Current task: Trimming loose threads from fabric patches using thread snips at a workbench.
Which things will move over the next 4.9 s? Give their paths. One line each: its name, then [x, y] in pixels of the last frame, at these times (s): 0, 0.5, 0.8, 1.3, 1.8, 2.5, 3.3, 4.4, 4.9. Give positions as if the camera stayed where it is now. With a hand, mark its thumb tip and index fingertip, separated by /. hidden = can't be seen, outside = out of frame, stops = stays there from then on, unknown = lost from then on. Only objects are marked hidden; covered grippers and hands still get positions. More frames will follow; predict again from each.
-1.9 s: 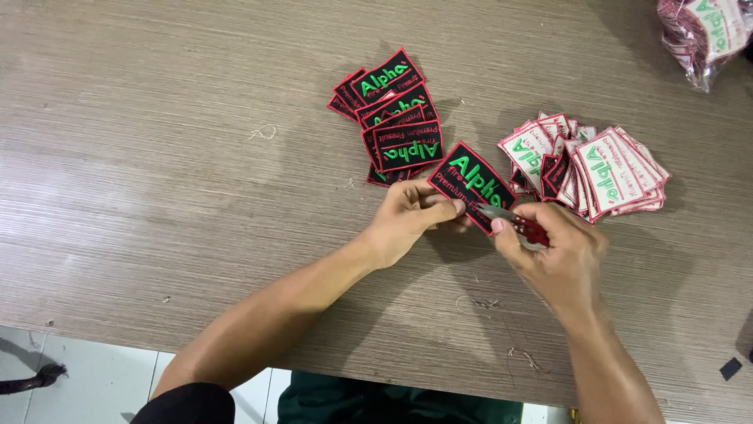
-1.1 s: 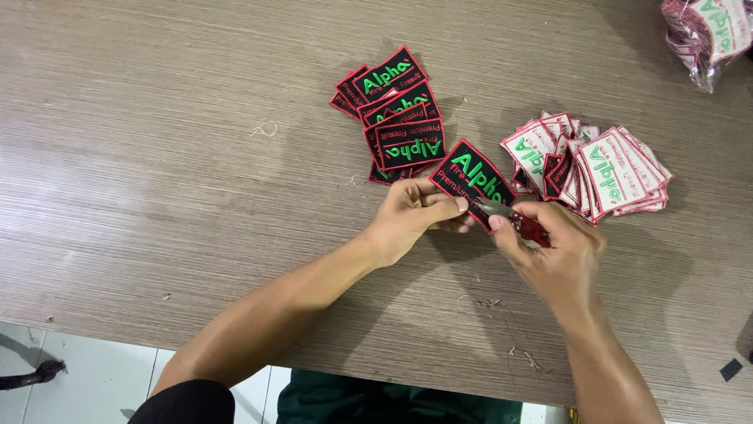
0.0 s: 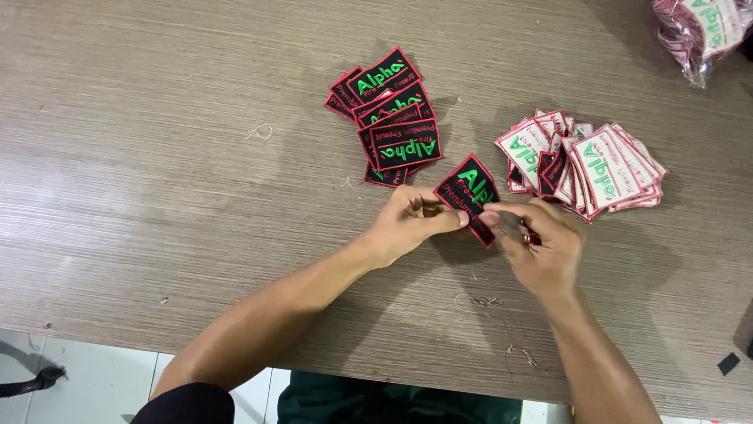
red-handled thread snips: [520, 230] [534, 219] [524, 222] [508, 211] [503, 212] [508, 208] [503, 214] [513, 207] [507, 207]
black Alpha patch with red border: [474, 199] [480, 211] [475, 213] [488, 196] [491, 197] [494, 202] [490, 223] [474, 205] [472, 202]
left hand: [464, 220]/[463, 216] [466, 225]/[469, 220] [434, 162]/[455, 181] [462, 192]/[468, 178] [462, 196]/[469, 184] [469, 196]/[471, 182] [463, 199]/[466, 197] [464, 208]/[471, 200] [462, 203]/[473, 190]
right hand: [483, 214]/[490, 208] [495, 210]/[504, 217] [489, 208]/[506, 241] [493, 212]/[515, 198] [488, 208]/[508, 199] [493, 206]/[514, 207] [490, 212]/[508, 211] [498, 211]/[529, 204] [489, 206]/[525, 208]

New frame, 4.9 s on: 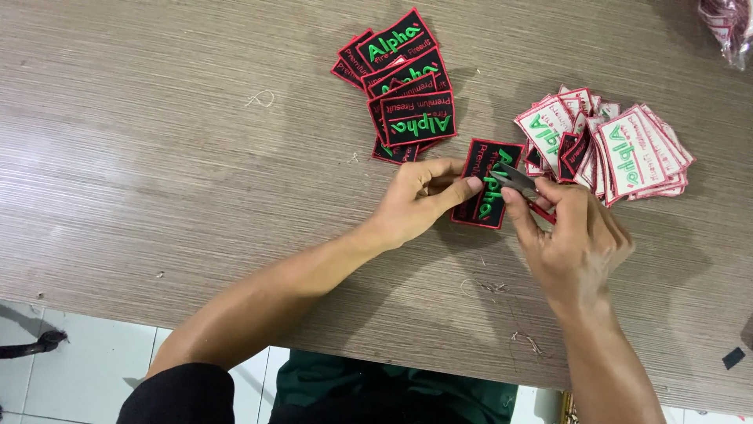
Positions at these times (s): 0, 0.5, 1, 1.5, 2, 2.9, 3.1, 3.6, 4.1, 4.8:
red-handled thread snips: [527, 191] [529, 195] [525, 197] [554, 197] [530, 198] [531, 196] [525, 194] stops
black Alpha patch with red border: [488, 184] [486, 193] [484, 194] [501, 182] [465, 146] [457, 155] [459, 155] [457, 158] stops
left hand: [478, 184]/[490, 171] [479, 185]/[481, 196] [478, 187]/[484, 188] [481, 203]/[494, 195] [468, 174]/[462, 161] [469, 180]/[467, 171] [471, 185]/[466, 168] [471, 185]/[465, 180] [476, 183]/[468, 181] [475, 180]/[471, 177]
right hand: [508, 189]/[546, 193] [516, 196]/[537, 197] [506, 200]/[530, 196] [526, 183]/[528, 195] [517, 192]/[539, 186] [515, 188]/[538, 186] [510, 189]/[533, 187] [512, 190]/[536, 189] [509, 191]/[533, 192] [509, 193]/[536, 195]

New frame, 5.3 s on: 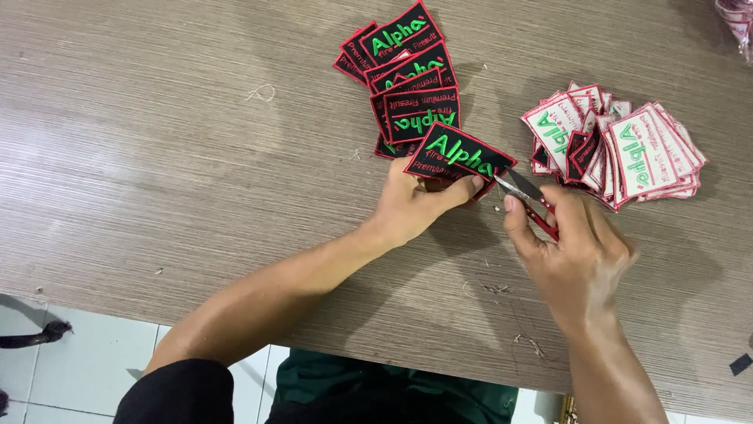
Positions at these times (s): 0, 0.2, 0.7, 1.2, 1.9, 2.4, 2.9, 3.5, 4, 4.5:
red-handled thread snips: [531, 199] [531, 199] [532, 201] [523, 198] [531, 208] [532, 204] [530, 210] [531, 208] [543, 212] [533, 205]
right hand: [516, 193]/[542, 195] [516, 193]/[542, 195] [512, 200]/[541, 198] [506, 200]/[533, 198] [512, 203]/[530, 212] [514, 198]/[540, 199] [505, 215]/[531, 206] [508, 203]/[533, 203] [521, 203]/[537, 211] [513, 200]/[528, 202]

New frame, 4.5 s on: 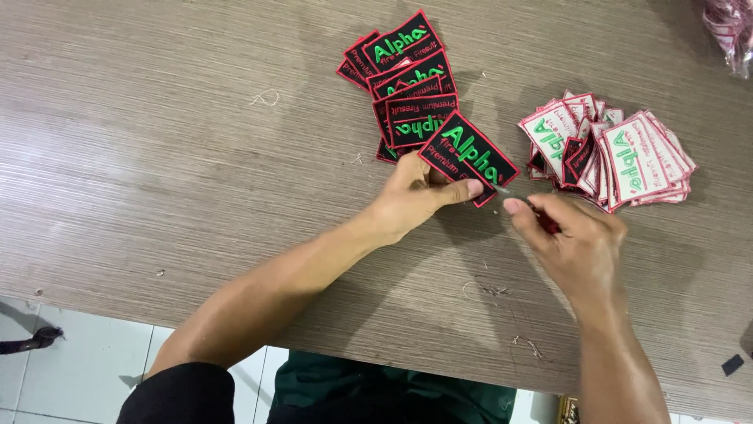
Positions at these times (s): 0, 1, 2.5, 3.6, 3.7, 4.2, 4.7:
red-handled thread snips: [531, 207] [556, 192] [559, 210] [539, 190] stops
black Alpha patch with red border: [468, 158] [456, 152] [488, 186] [513, 172] [508, 169] [511, 176] [510, 186]
left hand: [480, 188]/[473, 182] [475, 177]/[472, 171] [498, 223]/[490, 215] [485, 178]/[492, 165] [479, 179]/[486, 165] [493, 177]/[499, 174] [489, 183]/[493, 185]
right hand: [511, 203]/[525, 205] [544, 201]/[551, 171] [526, 203]/[530, 166] [522, 186]/[549, 182] [522, 190]/[550, 188] [516, 195]/[544, 188] [525, 194]/[540, 193]

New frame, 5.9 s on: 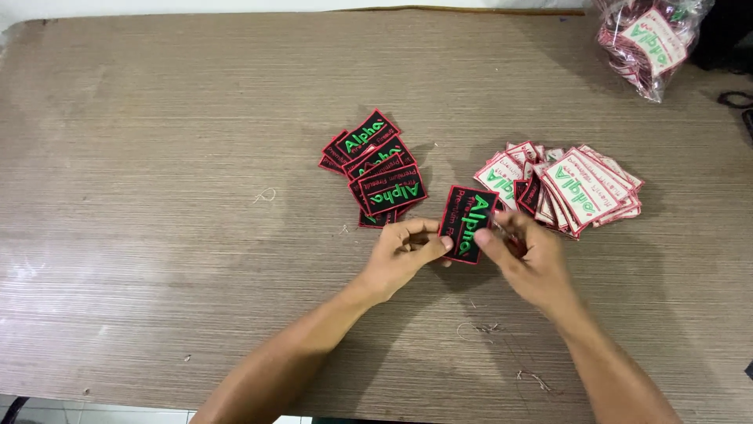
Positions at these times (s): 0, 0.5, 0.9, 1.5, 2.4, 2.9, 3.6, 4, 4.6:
red-handled thread snips: [508, 233] [501, 213] [502, 216] [503, 219] [486, 232] [484, 232] [485, 239] [482, 237] [541, 205]
black Alpha patch with red border: [468, 224] [459, 223] [458, 223] [463, 229] [452, 253] [451, 252] [444, 255] [443, 257] [439, 232]
left hand: [456, 243]/[458, 231] [447, 237]/[448, 211] [448, 237]/[449, 213] [447, 244]/[451, 220] [447, 229]/[450, 221] [447, 232]/[449, 222] [449, 232]/[454, 226] [445, 233]/[449, 229] [432, 220]/[432, 211]
right hand: [479, 235]/[491, 231] [492, 224]/[503, 200] [492, 224]/[507, 204] [490, 222]/[505, 204] [469, 236]/[492, 222] [467, 234]/[492, 229] [467, 244]/[487, 234] [465, 242]/[485, 232] [526, 197]/[549, 193]

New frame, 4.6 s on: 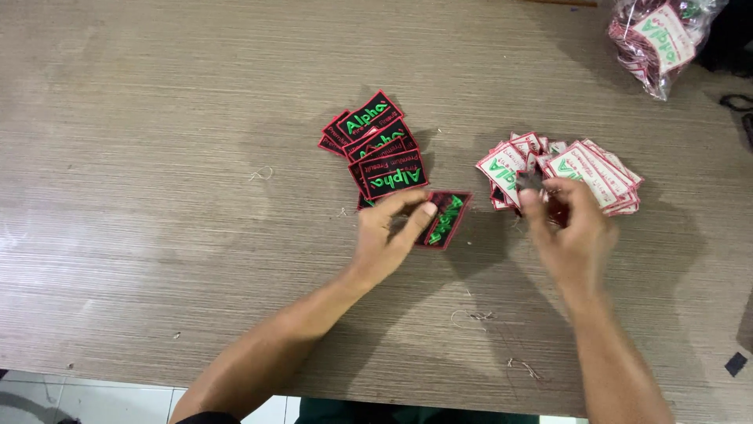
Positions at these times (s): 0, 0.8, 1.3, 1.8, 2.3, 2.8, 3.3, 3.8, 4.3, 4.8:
red-handled thread snips: [542, 197] [580, 182] [626, 163] [510, 212] [515, 228] [530, 223] [518, 231] [513, 234] [508, 238] [514, 240]
black Alpha patch with red border: [441, 219] [394, 175] [385, 179] stops
black Alpha patch with red border: hidden hidden [582, 165] [487, 248] [477, 244] [486, 226] [473, 204] [478, 207] stops
small stack of Alpha patches: [582, 174] [608, 170] [591, 173] [495, 261] [477, 277] stops
left hand: [433, 208]/[433, 198] [446, 212]/[429, 172] [476, 217]/[476, 175] [475, 233]/[475, 212] [445, 195]/[453, 218] [464, 250]/[456, 262] [468, 235]/[454, 249] [468, 233]/[442, 249] [468, 232]/[438, 248] [470, 231]/[436, 242]
right hand: [528, 189]/[550, 186] [569, 193]/[586, 172] [619, 158]/[625, 165] [492, 222]/[490, 222] [493, 232]/[501, 248] [502, 223]/[506, 239] [507, 230]/[523, 221] [503, 234]/[521, 227] [495, 242]/[509, 235] [500, 239]/[516, 237]

